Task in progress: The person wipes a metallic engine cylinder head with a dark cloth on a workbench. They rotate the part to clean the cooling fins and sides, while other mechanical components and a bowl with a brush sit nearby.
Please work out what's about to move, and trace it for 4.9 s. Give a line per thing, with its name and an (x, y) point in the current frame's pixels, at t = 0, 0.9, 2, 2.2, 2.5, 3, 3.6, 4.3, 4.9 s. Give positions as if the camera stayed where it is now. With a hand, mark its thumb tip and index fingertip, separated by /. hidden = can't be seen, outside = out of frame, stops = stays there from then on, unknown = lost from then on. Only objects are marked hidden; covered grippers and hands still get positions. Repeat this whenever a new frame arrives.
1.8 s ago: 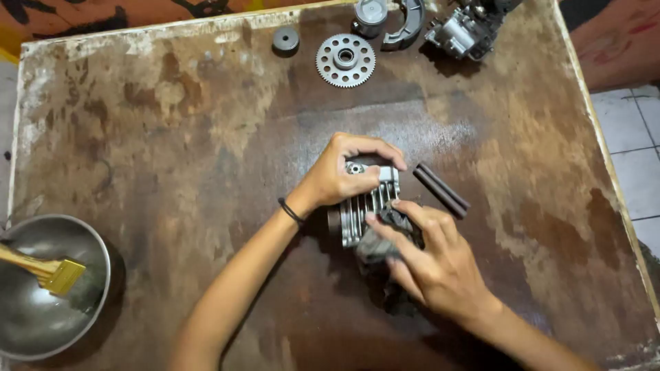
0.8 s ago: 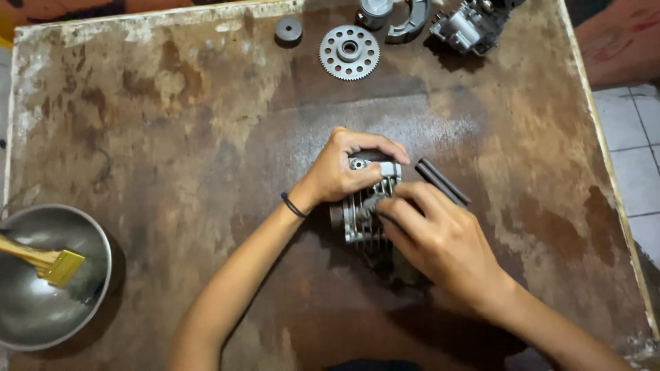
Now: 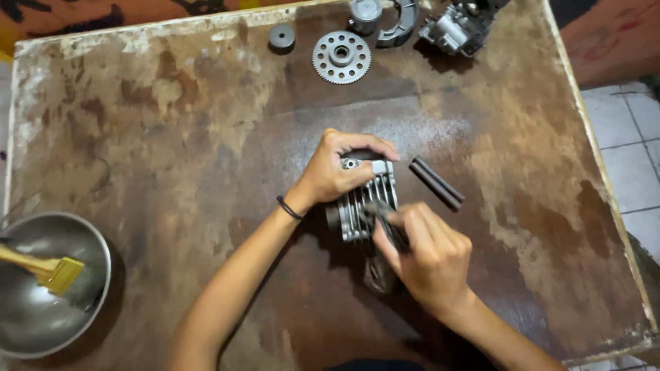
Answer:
dark grey cloth: (383, 247) (378, 254) (381, 265) (378, 257) (382, 266) (379, 264) (382, 263) (391, 262) (390, 262)
right hand: (381, 226)/(398, 224) (384, 232)/(399, 226) (387, 245)/(399, 241) (384, 233)/(397, 227) (385, 249)/(398, 244) (385, 244)/(398, 237) (388, 240)/(402, 236) (389, 254)/(401, 249) (390, 249)/(398, 238)

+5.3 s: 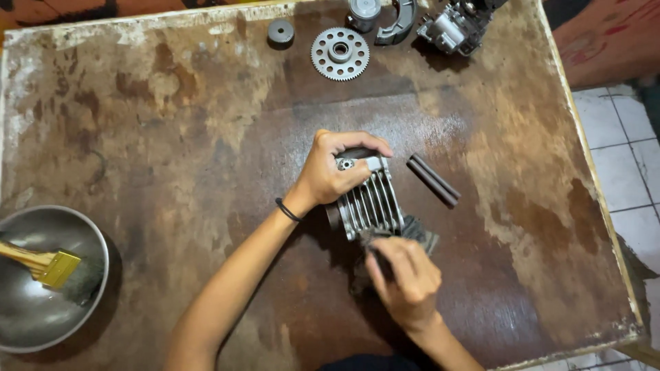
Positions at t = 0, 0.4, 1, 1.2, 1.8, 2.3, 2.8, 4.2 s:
finned metal engine cylinder head: (365, 198) (367, 197) (368, 196) (365, 197) (368, 196) (367, 197) (367, 197) (362, 140)
dark grey cloth: (390, 256) (377, 258) (383, 262) (388, 260) (375, 260) (376, 262) (375, 261) (371, 184)
left hand: (373, 165)/(383, 153) (366, 164)/(383, 151) (370, 165)/(384, 151) (366, 165)/(382, 152) (372, 162)/(383, 151) (365, 164)/(382, 150) (368, 162)/(382, 149) (349, 105)/(360, 103)
right hand: (374, 251)/(379, 242) (362, 248)/(369, 237) (365, 256)/(373, 248) (406, 236)/(418, 234) (365, 245)/(377, 242) (391, 238)/(401, 236) (384, 239)/(394, 236) (369, 176)/(359, 144)

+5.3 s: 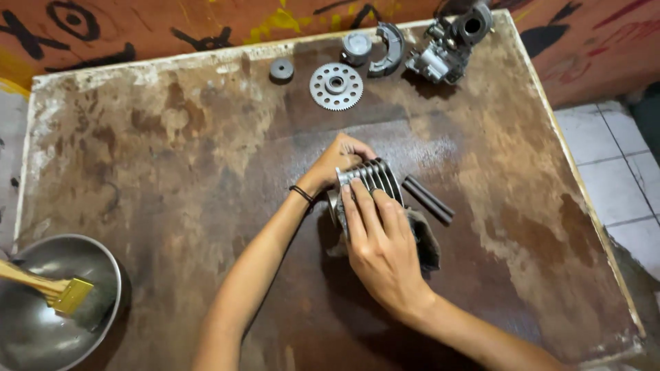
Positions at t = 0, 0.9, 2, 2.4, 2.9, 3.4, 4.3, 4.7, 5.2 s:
dark grey cloth: (397, 235) (361, 219) (372, 243) (367, 242) (368, 232) (367, 243) (360, 231) (359, 223) (346, 226)
left hand: (360, 165)/(374, 164) (362, 129)/(392, 157) (356, 134)/(385, 159) (355, 134)/(382, 159) (353, 133)/(383, 159) (350, 137)/(381, 159) (351, 133)/(379, 157) (354, 136)/(381, 160) (349, 126)/(378, 152)
right hand: (355, 224)/(350, 186) (359, 198)/(366, 180) (360, 251)/(354, 211) (353, 250)/(351, 208) (348, 226)/(345, 189) (353, 249)/(350, 210) (342, 220)/(339, 186) (340, 205)/(338, 173) (341, 193)/(335, 163)

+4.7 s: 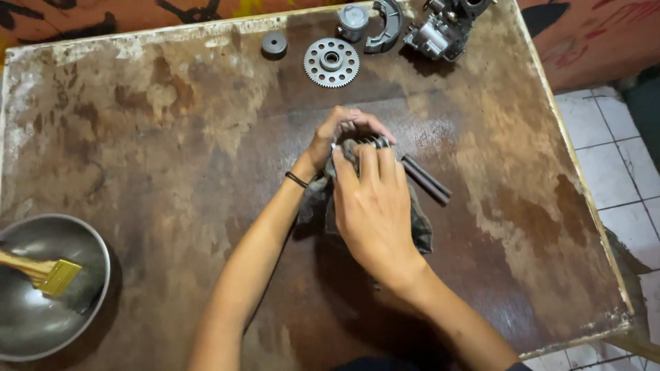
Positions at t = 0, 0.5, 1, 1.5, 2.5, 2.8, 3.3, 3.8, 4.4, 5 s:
dark grey cloth: (361, 201) (348, 204) (350, 202) (364, 205) (375, 216) (374, 206) (370, 215) (401, 232) (392, 221) (355, 200)
left hand: (354, 111)/(382, 136) (347, 102)/(378, 129) (342, 96)/(386, 135) (345, 97)/(390, 139) (351, 104)/(378, 138) (359, 110)/(377, 134) stops
right hand: (341, 182)/(339, 149) (342, 170)/(336, 138) (337, 175)/(337, 150) (343, 211)/(344, 179) (390, 220)/(378, 191) (375, 184)/(366, 149) (382, 208)/(364, 190) (437, 226)/(430, 197) (362, 227)/(347, 211) (353, 172)/(351, 150)

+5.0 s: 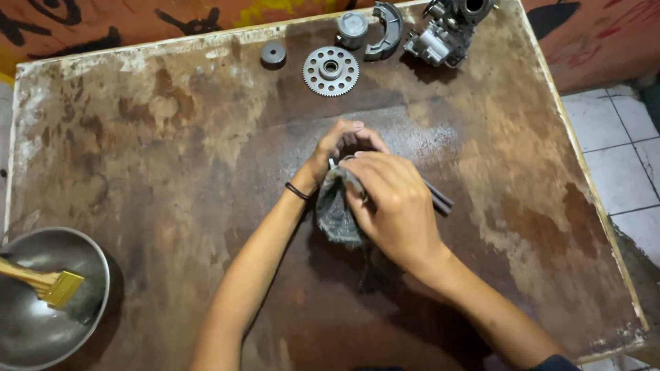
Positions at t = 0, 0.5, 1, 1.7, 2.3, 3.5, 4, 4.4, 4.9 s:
dark grey cloth: (353, 214) (374, 248) (397, 215) (396, 223) (401, 222) (410, 216) (407, 219) (406, 226) (408, 225)
right hand: (352, 186)/(348, 163) (375, 250)/(360, 234) (391, 198)/(373, 174) (391, 203)/(377, 180) (388, 189)/(389, 165) (382, 172)/(385, 150) (387, 180)/(382, 160) (391, 193)/(386, 178) (391, 241)/(396, 232)

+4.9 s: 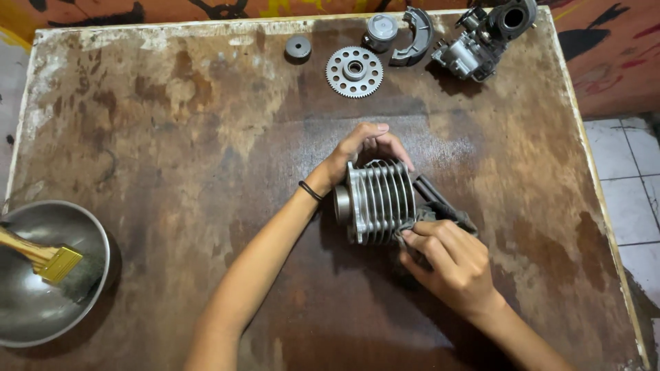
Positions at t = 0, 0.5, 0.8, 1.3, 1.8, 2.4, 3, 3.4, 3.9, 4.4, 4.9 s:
dark grey cloth: (425, 235) (421, 247) (418, 243) (419, 240) (416, 261) (414, 255) (404, 219) (393, 221) (393, 218) (390, 230) (397, 226)
right hand: (405, 249)/(413, 241) (416, 239)/(422, 230) (414, 220)/(421, 209) (419, 205)/(423, 191) (405, 241)/(418, 234) (414, 244)/(422, 238) (378, 232)/(388, 204) (372, 216)/(374, 186) (384, 215)/(375, 184) (377, 213)/(381, 171) (397, 215)/(384, 171)

